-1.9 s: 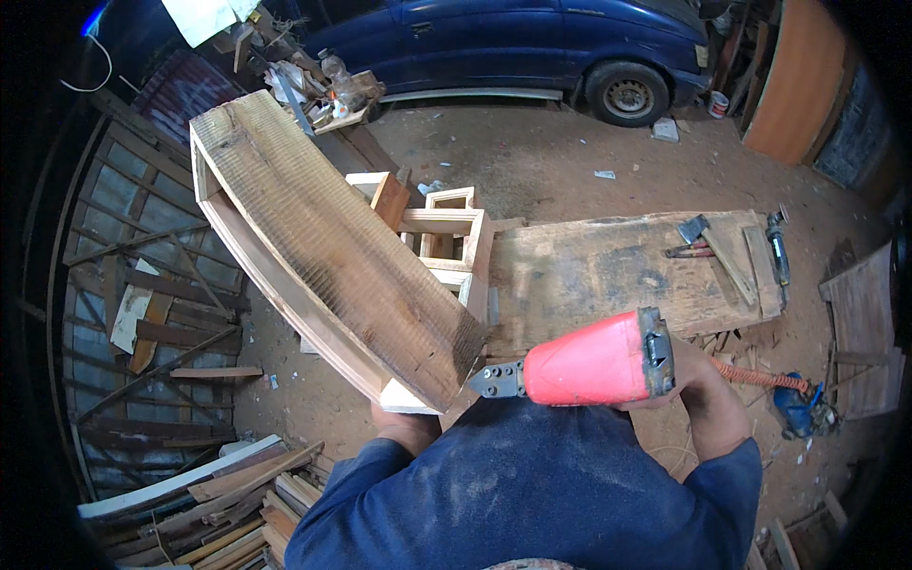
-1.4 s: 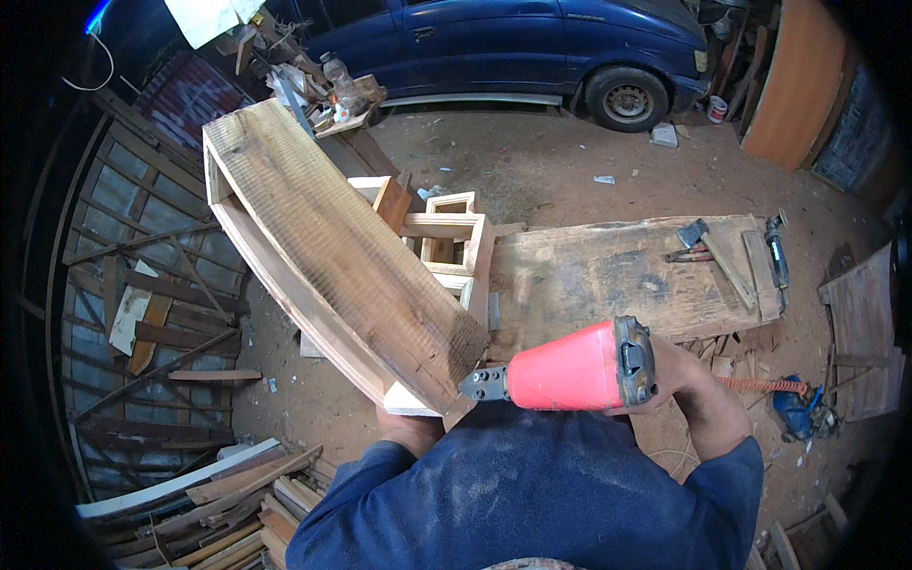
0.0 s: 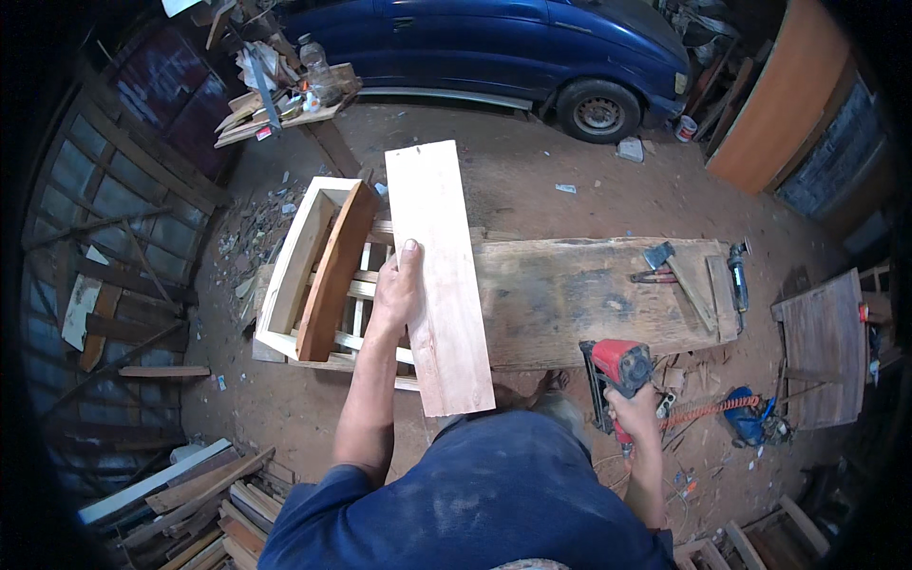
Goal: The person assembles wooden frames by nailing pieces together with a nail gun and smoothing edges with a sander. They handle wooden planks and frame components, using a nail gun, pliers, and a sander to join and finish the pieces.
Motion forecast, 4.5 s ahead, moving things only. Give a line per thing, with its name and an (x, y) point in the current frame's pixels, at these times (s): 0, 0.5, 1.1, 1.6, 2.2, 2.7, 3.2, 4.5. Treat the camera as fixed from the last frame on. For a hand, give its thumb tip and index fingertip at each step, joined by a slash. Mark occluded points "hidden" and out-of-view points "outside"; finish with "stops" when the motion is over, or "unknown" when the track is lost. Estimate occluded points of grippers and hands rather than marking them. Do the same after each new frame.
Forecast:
long wooden drawer box: (440, 275) (526, 272) (540, 307) (523, 323) (518, 349) (567, 333) (559, 336) (562, 340)
red pneumatic nail gun: (616, 379) (624, 323) stops
red-handled pliers: (654, 278) (654, 278) (654, 278) (654, 278) (657, 259) (623, 386) (627, 374) (629, 393)
orange coiled air hose: (705, 412) (707, 396) (691, 390) stops
left hand: (414, 240)/(428, 251) (494, 226)/(499, 235) (513, 287)/(519, 291) (495, 310)/(501, 317) (498, 340)/(504, 364) (594, 337)/(592, 336) (601, 354)/(600, 352) (597, 352)/(594, 350)
right hand: (610, 391)/(613, 391) (632, 343)/(638, 326) (665, 297)/(669, 291) (647, 286)/(644, 276) (659, 273)/(662, 261) (624, 395)/(627, 386) (638, 390)/(630, 366) (615, 391)/(607, 401)

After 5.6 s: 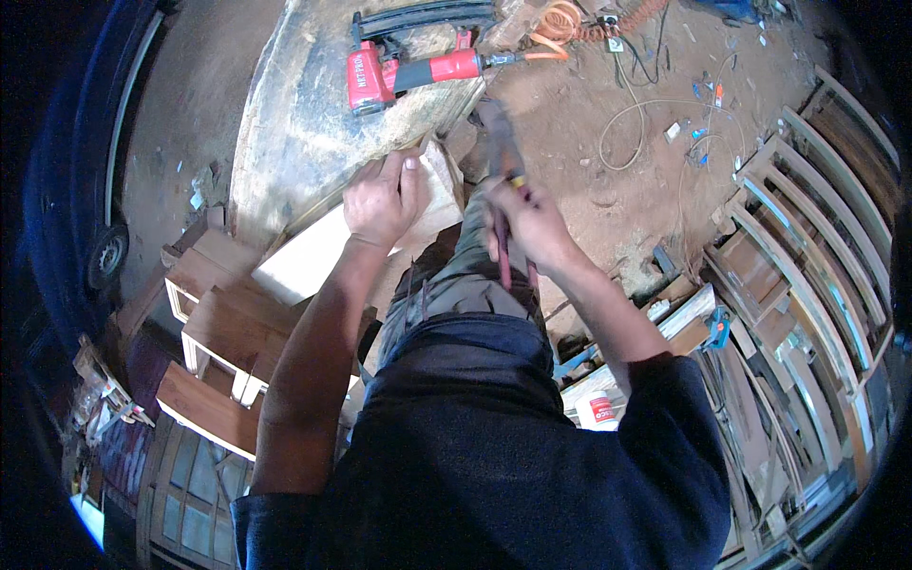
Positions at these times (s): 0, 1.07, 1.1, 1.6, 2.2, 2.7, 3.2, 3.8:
red pneumatic nail gun: (413, 58) (413, 58) (413, 58) (413, 58) (413, 58) (413, 58) (383, 73) outside
red-handled pliers: (507, 174) (465, 200) (468, 198) (521, 179) (498, 173) outside stops
orange coiled air hose: (616, 26) (616, 26) (616, 26) (616, 26) (616, 26) (616, 26) outside outside
left hand: (411, 162)/(411, 157) (407, 161)/(407, 156) (407, 161)/(407, 156) (404, 163)/(404, 161) (413, 167)/(408, 162) (421, 170)/(408, 171) (418, 172)/(411, 175) (441, 66)/(403, 36)
right hand: (491, 187)/(493, 209) (481, 221)/(496, 205) (481, 219)/(497, 203) (489, 196)/(494, 216) (488, 187)/(490, 197) (455, 70)/(454, 42) (415, 103)/(432, 84) outside

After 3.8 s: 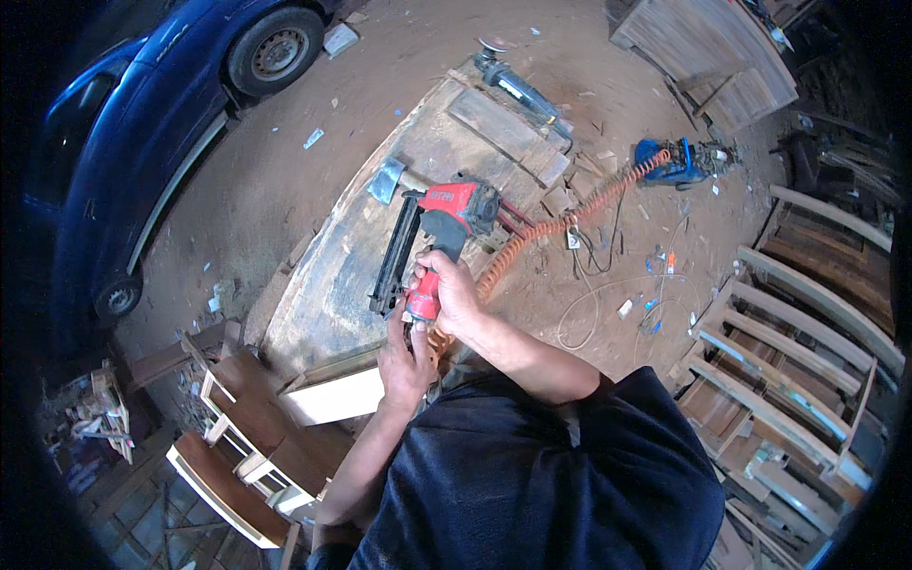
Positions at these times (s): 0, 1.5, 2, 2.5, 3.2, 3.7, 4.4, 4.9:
red pneumatic nail gun: (432, 242) (503, 155) stops
orange coiled air hose: (542, 231) (589, 244) (687, 345) (757, 332) (823, 228) (760, 140) (719, 131) (735, 139)
left hand: (418, 325)/(402, 302) (393, 383)/(411, 383) (530, 407)/(533, 390) (628, 378)/(625, 355) (580, 316)/(584, 328) (622, 226)/(622, 234) (714, 170)/(705, 168) (648, 198)/(629, 209)
right hand: (423, 256)/(424, 260) (447, 304)/(440, 284) (547, 442)/(547, 414) (654, 404)/(653, 384) (769, 254)/(764, 242) (762, 70)/(755, 70) (746, 164)/(742, 168) (764, 109)/(763, 117)

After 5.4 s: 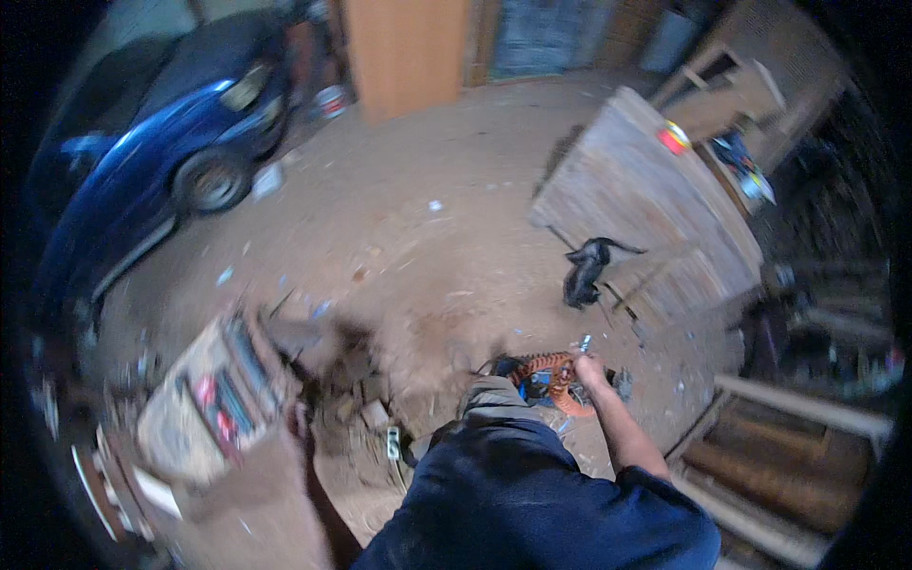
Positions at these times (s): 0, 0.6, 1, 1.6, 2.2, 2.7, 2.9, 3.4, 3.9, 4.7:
orange coiled air hose: (553, 382) (520, 377) (528, 406) (594, 411) (628, 414) (583, 414) (574, 416) (566, 426) (539, 428) (523, 363)
left hand: (298, 408)/(299, 405) (348, 443)/(346, 439) (282, 412)/(297, 413) (484, 450)/(471, 417) (546, 434)/(546, 421) (463, 484)/(462, 484) (439, 499)/(436, 501) (440, 493)/(438, 496) (356, 449)/(352, 446) (544, 292)/(550, 290)
right hand: (571, 346)/(567, 362) (546, 378)/(545, 383) (511, 359)/(511, 366) (481, 378)/(476, 391) (556, 407)/(543, 425) (595, 412)/(600, 419) (590, 416)/(587, 423) (593, 424)/(584, 427) (538, 440)/(536, 437) (549, 292)/(552, 281)

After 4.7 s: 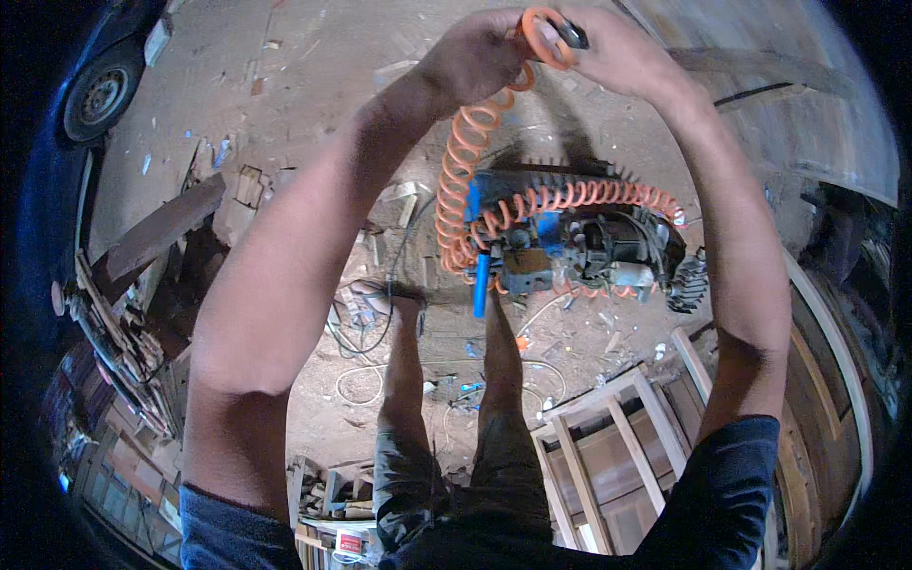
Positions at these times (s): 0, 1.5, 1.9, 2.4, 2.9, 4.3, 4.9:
orange coiled air hose: (477, 228) (529, 266) stops
corded disc sander: (97, 325) (97, 325) (97, 325) (97, 325) (94, 304) hidden (108, 509)
left hand: (531, 48)/(549, 42) (279, 442)/(313, 429) (331, 488)/(338, 476) (388, 512)/(396, 510) (292, 513)/(305, 512) unknown
right hand: (543, 48)/(554, 20) (577, 330)/(577, 332) (422, 299)/(426, 295) (241, 422)/(251, 415) (126, 319)/(118, 289) outside/(294, 567) (204, 552)/(202, 545)

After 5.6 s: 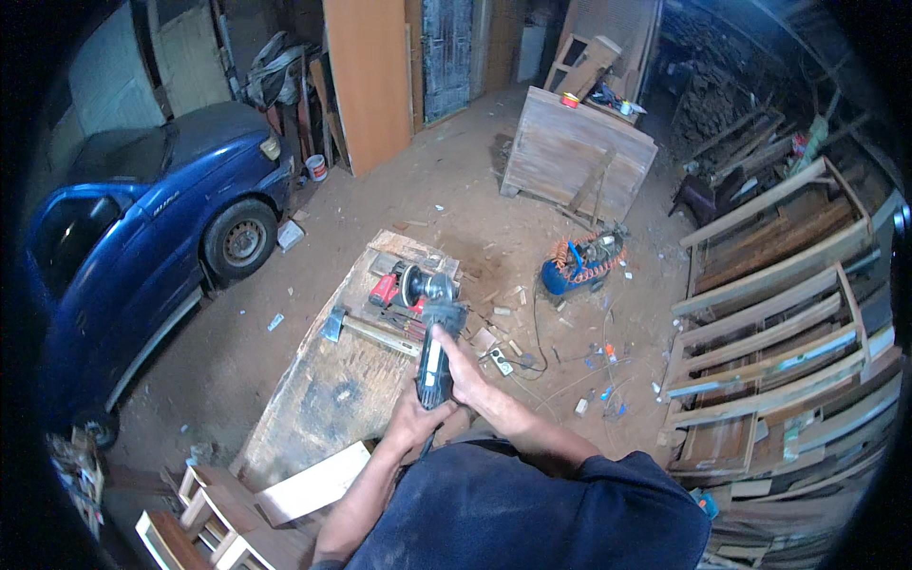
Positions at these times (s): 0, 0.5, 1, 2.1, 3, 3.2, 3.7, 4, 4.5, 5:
long wooden drawer box: (316, 484) (316, 484) (316, 484) (331, 484) (342, 435) stops
corded disc sander: (437, 349) (467, 327) (405, 343) (562, 373) (573, 406) (555, 409) (550, 458) (550, 454) (434, 467) (341, 512)
left hand: (454, 409)/(440, 386) (350, 279)/(347, 271) (336, 264)/(340, 254) (352, 503)/(329, 459) (339, 446)/(353, 452) outside unknown
right hand: (436, 334)/(429, 344) (469, 300)/(468, 310) (417, 317)/(420, 325) (577, 339)/(564, 349) (594, 373)/(586, 380) (568, 376)/(561, 385) (545, 428)/(541, 440) (558, 416)/(547, 435) (429, 447)/(439, 446) (359, 525)/(374, 500)

